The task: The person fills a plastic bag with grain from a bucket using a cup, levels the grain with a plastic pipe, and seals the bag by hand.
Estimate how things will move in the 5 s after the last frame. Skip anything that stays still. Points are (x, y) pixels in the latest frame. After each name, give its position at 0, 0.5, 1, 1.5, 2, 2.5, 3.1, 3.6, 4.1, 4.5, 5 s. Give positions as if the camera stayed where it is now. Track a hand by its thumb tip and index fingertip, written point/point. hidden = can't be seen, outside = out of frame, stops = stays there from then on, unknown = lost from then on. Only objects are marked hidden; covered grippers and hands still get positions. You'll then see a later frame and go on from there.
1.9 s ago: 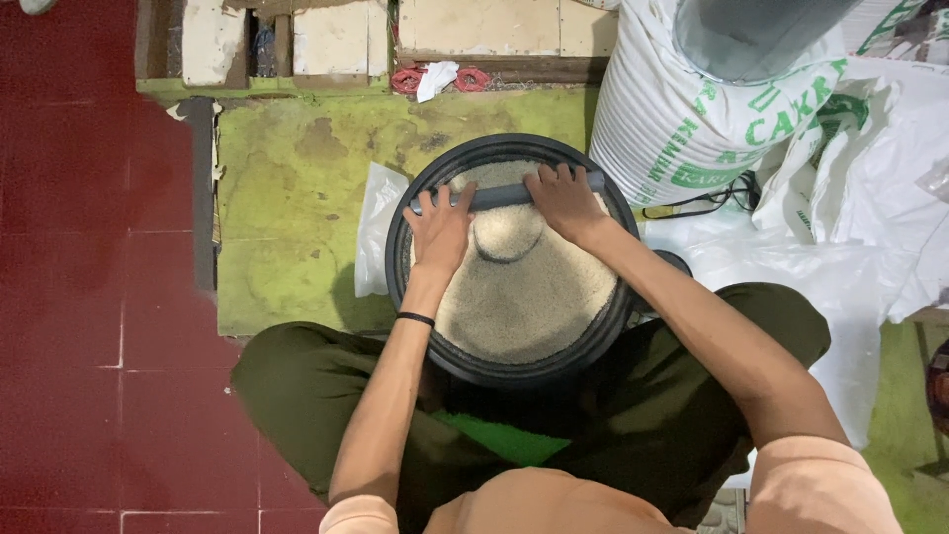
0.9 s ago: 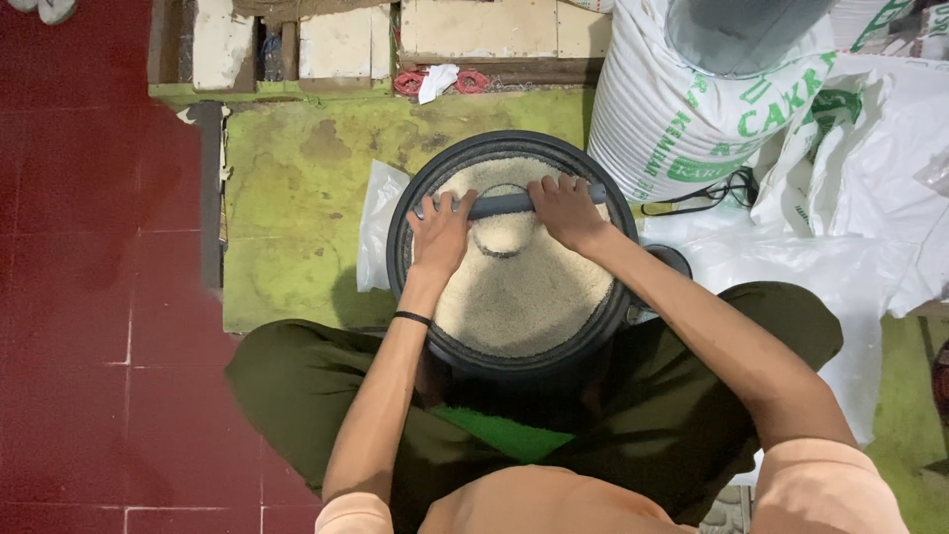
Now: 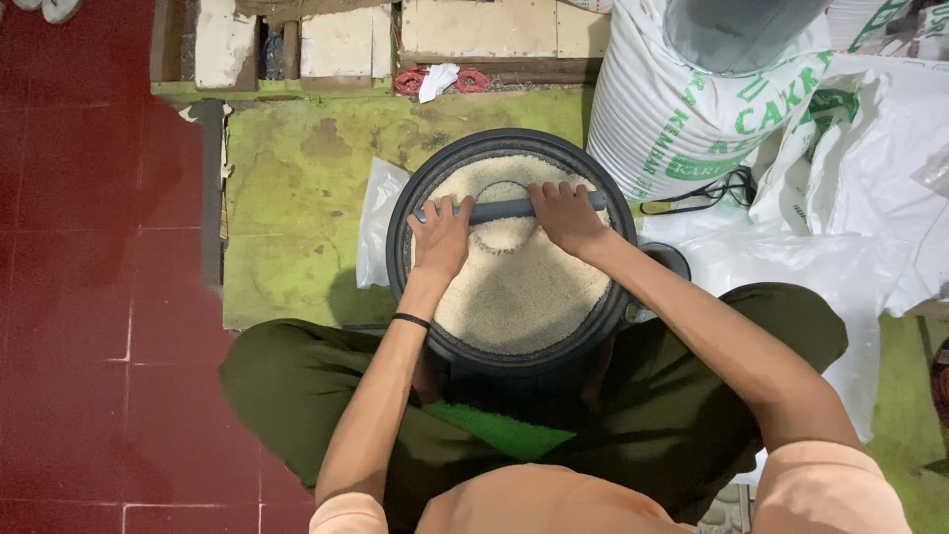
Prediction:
gray plastic pipe: (507, 209) (509, 211) (508, 214) (509, 216) (507, 220) (507, 223) (507, 228) (508, 255) (506, 235) (505, 211) (501, 195)
left hand: (466, 227)/(468, 202) (469, 231)/(467, 206) (468, 232)/(467, 208) (473, 234)/(467, 210) (472, 236)/(466, 211) (474, 237)/(466, 212) (481, 245)/(466, 217) (479, 272)/(470, 249) (475, 253)/(469, 229) (472, 229)/(462, 204) (454, 220)/(455, 192)
right hand: (543, 217)/(537, 189) (544, 219)/(537, 191) (544, 220)/(536, 191) (546, 220)/(535, 191) (544, 226)/(533, 192) (543, 229)/(534, 191) (543, 239)/(534, 197) (544, 269)/(547, 250) (543, 251)/(543, 226) (551, 218)/(548, 189) (551, 196)/(543, 171)

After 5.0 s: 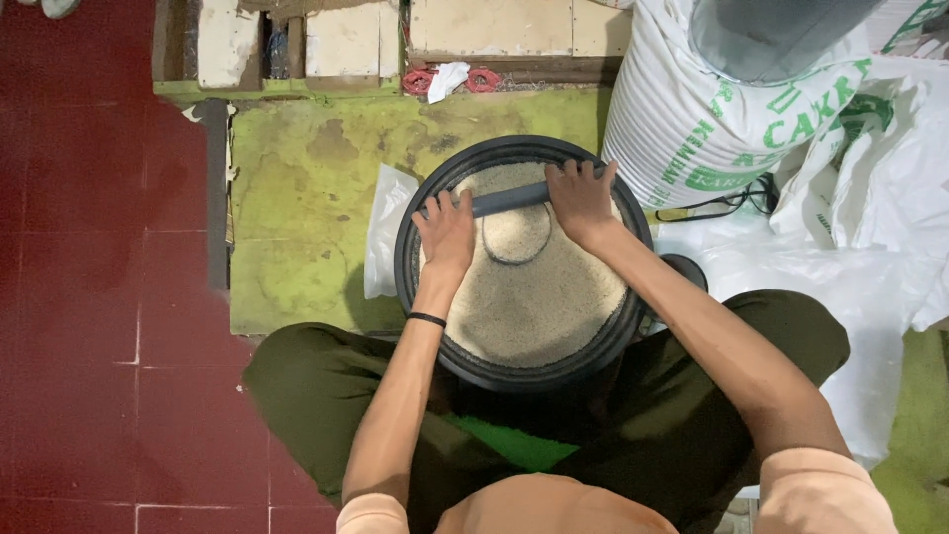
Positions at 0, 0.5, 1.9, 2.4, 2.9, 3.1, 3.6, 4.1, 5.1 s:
gray plastic pipe: (512, 199) (453, 202) (446, 226) hidden hidden hidden (413, 289) stops
clear plastic bag: hidden hidden hidden (817, 452) (845, 237) (785, 129) (578, 125) (569, 169) (508, 164)
left hand: (462, 223)/(463, 194) (436, 245)/(419, 226) (456, 220)/(442, 242) (470, 206)/(457, 208) (488, 224)/(487, 219) (498, 235)/(494, 223) (575, 326)/(534, 194) (504, 242)/(506, 208) (493, 238)/(476, 240)
right hand: (563, 199)/(556, 173) (543, 179)/(553, 155) (767, 412)/(802, 402) (778, 414)/(779, 416) outside/(935, 313) (947, 147)/(915, 184) (600, 143)/(564, 144) (610, 175)/(564, 183) (512, 255)/(516, 221)

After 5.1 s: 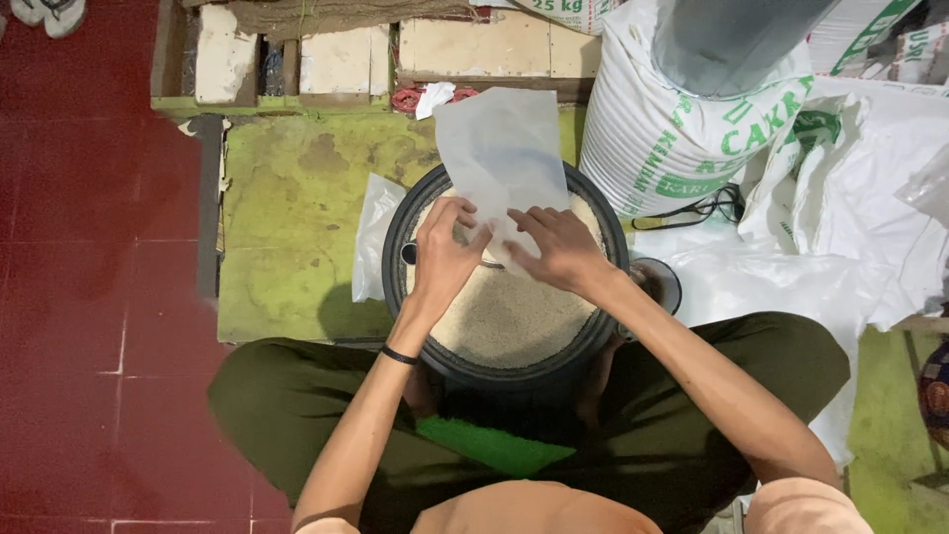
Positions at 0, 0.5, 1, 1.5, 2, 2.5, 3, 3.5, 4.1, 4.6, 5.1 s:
metal measuring cup: (494, 249) (494, 249) (494, 249) (494, 249) (494, 249) (494, 249) (494, 249) (494, 249) (497, 250) (497, 246) (540, 252)
clear plastic bag: (501, 160) (502, 168) (516, 174) (505, 171) (493, 166) (499, 155) (496, 163) (481, 173) (481, 186) (478, 190) (500, 176)
left hand: (488, 228)/(472, 229) (465, 209)/(461, 214) (449, 191)/(431, 194) (442, 197)/(445, 188) (472, 220)/(453, 209) (454, 250)/(467, 243) (449, 250)/(458, 245) (467, 272)/(463, 247) (493, 283)/(463, 242) (511, 286)/(478, 229) (530, 297)/(488, 210)
right hand: (505, 246)/(509, 217) (563, 213)/(551, 193) (600, 193)/(606, 176) (570, 192)/(566, 186) (535, 218)/(539, 204) (543, 254)/(537, 229) (536, 231)/(534, 240) (536, 247)/(536, 225) (511, 282)/(519, 253) (495, 282)/(505, 231) (526, 286)/(542, 206)

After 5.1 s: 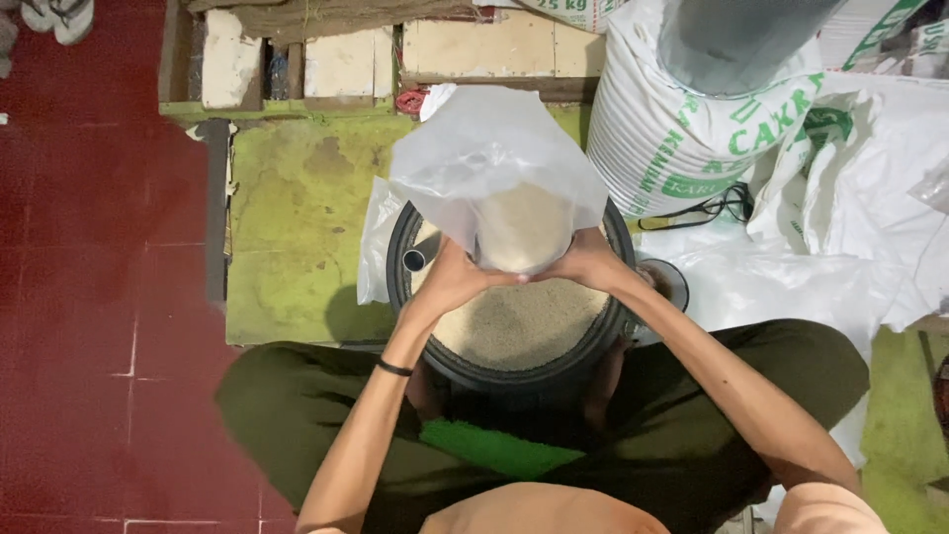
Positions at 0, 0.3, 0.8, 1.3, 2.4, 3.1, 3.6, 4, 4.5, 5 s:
metal measuring cup: (522, 230) (536, 245) (546, 271) (538, 284) (529, 318) (532, 330) (528, 330) (526, 324) (524, 323) (524, 315)
clear plastic bag: (498, 169) (505, 161) (525, 177) (517, 202) (517, 245) (517, 251) (514, 248) (513, 242) (509, 240) (508, 233)
left hand: (526, 285)/(487, 202) (529, 306)/(476, 188) (552, 329)/(536, 246) (539, 349)/(517, 262) (544, 322)/(510, 257) (545, 287)/(513, 273) (540, 269)/(521, 269) (529, 260)/(523, 269) (534, 265)/(516, 262) (539, 244)/(507, 250)
right hand: (524, 276)/(540, 199) (521, 303)/(547, 193) (520, 306)/(552, 203) (513, 319)/(547, 218) (499, 319)/(540, 244) (492, 286)/(541, 263) (506, 271)/(552, 271) (506, 265)/(554, 273) (505, 268)/(528, 260) (516, 256)/(517, 264)

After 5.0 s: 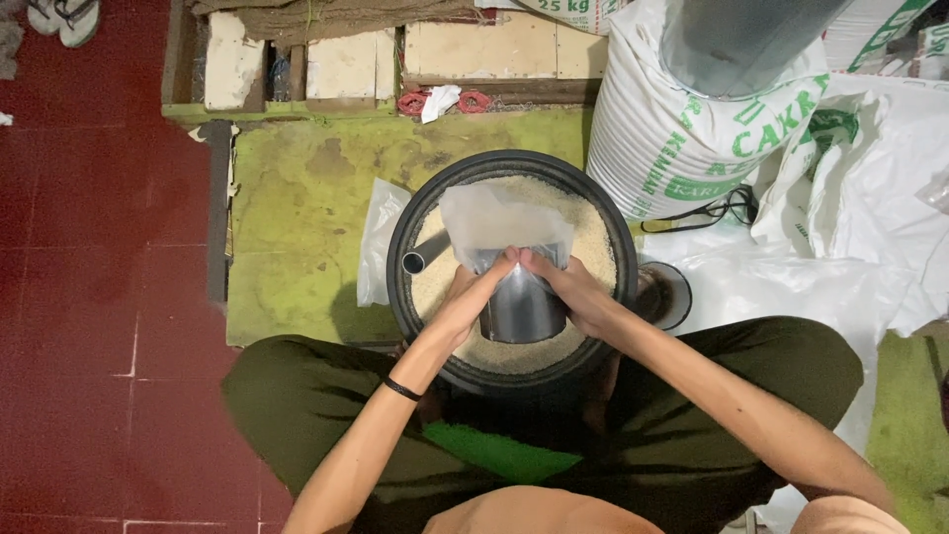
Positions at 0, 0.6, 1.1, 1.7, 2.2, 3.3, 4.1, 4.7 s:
metal measuring cup: (522, 297) (521, 294) (520, 277) (520, 278) (519, 276) stops
left hand: (537, 228)/(506, 238) (541, 221)/(496, 233) (535, 224)/(507, 208) (538, 213)/(507, 229) (539, 208)/(509, 228) (538, 208)/(509, 229) (531, 200)/(512, 236) (518, 199)/(515, 234)
right hand: (515, 243)/(516, 253) (512, 243)/(516, 250) (504, 210)/(511, 227) (509, 213)/(510, 244) (506, 209)/(509, 238) (504, 205)/(511, 236) (507, 211)/(514, 236) (512, 210)/(513, 232)

